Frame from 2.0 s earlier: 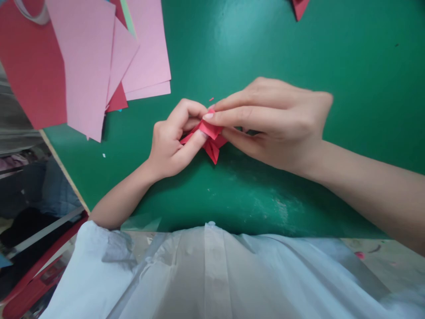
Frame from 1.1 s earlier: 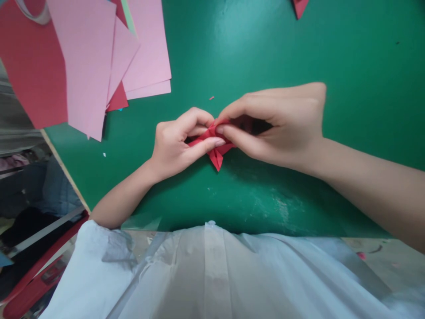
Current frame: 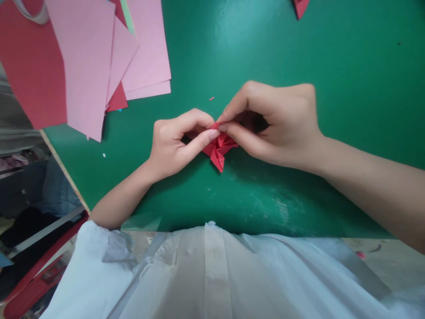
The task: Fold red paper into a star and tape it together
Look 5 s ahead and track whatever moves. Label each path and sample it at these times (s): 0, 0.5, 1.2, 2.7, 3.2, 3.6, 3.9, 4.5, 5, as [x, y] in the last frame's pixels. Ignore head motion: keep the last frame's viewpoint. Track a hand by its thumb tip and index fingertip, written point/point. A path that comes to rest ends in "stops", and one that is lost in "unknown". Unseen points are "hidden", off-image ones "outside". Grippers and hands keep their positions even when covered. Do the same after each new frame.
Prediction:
red folded paper star: [216, 144] [216, 141] [216, 140] [218, 140] [222, 140] [221, 139] [222, 141] [233, 142] [234, 143]
left hand: [219, 130]/[216, 133] [211, 127]/[207, 134] [211, 125]/[212, 130] [208, 134]/[216, 134] [204, 126]/[208, 128] [208, 128]/[207, 131] [211, 129]/[209, 134] [210, 130]/[214, 135] [209, 133]/[218, 141]
right hand: [224, 120]/[225, 127] [211, 137]/[221, 135] [219, 132]/[237, 140] [218, 134]/[231, 142] [215, 131]/[229, 139] [214, 131]/[227, 139] [215, 133]/[226, 141] [222, 137]/[244, 145] [225, 138]/[257, 142]

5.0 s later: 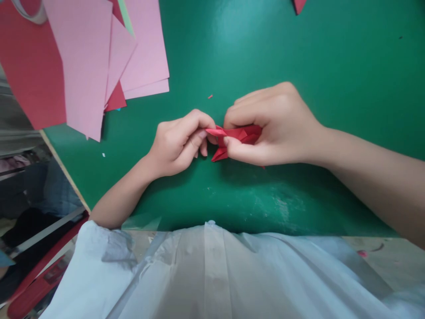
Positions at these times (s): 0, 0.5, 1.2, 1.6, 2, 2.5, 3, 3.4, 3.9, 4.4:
red folded paper star: [233, 141] [229, 141] [230, 140] [227, 143] [226, 144] [229, 147] [230, 146] [230, 147] [226, 149] [225, 148]
left hand: [207, 131]/[216, 139] [217, 133]/[214, 138] [214, 143]/[218, 145] [218, 137]/[216, 137] [215, 132]/[214, 136] [215, 132]/[209, 143] [211, 136]/[196, 144] [206, 136]/[199, 146] [217, 144]/[210, 145] [217, 145]/[203, 148]
right hand: [223, 136]/[256, 139] [224, 133]/[243, 139] [218, 134]/[241, 141] [219, 135]/[239, 141] [216, 137]/[239, 144] [216, 140]/[242, 147] [217, 138]/[246, 144] [218, 137]/[245, 145] [213, 145]/[235, 151] [212, 144]/[234, 149]

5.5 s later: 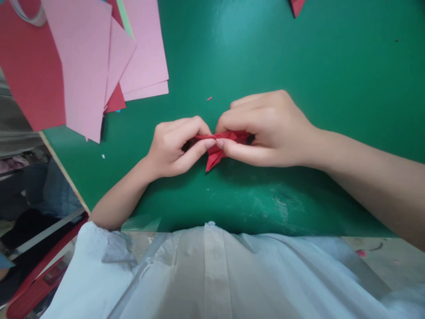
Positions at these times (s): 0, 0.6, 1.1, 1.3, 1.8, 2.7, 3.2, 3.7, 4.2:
red folded paper star: [222, 145] [224, 143] [223, 145] [220, 144] [215, 138] stops
left hand: [216, 139]/[207, 145] [199, 122]/[198, 136] [219, 146]/[211, 142] [220, 141]/[212, 145] [211, 130]/[203, 139] [214, 132]/[200, 139] stops
right hand: [214, 140]/[228, 146] [216, 137]/[229, 147] [216, 138]/[228, 147] [211, 142]/[226, 147] [211, 136]/[216, 135] [211, 129]/[216, 134] [211, 132]/[217, 135] [210, 132]/[220, 136] [210, 134]/[221, 137]

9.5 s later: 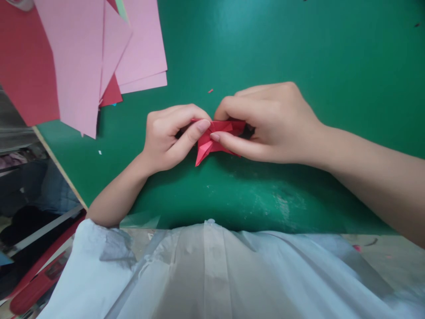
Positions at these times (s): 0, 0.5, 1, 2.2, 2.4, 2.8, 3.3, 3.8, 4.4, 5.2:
left hand: [210, 119]/[209, 133] [211, 122]/[209, 132] [212, 120]/[208, 134] [214, 124]/[207, 132] [215, 124]/[208, 132] [213, 123]/[209, 133] [211, 122]/[209, 134] [213, 123]/[209, 133] [212, 125]/[210, 133] [215, 128]/[205, 139]

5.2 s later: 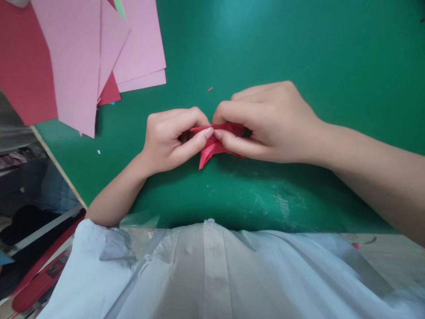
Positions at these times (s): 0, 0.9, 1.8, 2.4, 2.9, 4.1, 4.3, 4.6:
red folded paper star: [217, 139] [220, 142] [218, 139] [214, 124] [210, 116] [219, 136] stops
left hand: [215, 127]/[204, 139] [217, 129]/[205, 140] [205, 120]/[194, 137] [207, 124]/[201, 130] [200, 111]/[185, 135] [218, 133]/[208, 125] [222, 135]/[208, 126] [224, 142]/[208, 132]
right hand: [214, 129]/[222, 134] [211, 134]/[236, 142] [209, 138]/[237, 143] [215, 112]/[232, 132] [228, 80]/[240, 112] [216, 121]/[218, 119] [216, 120]/[216, 119] [216, 123]/[219, 123]

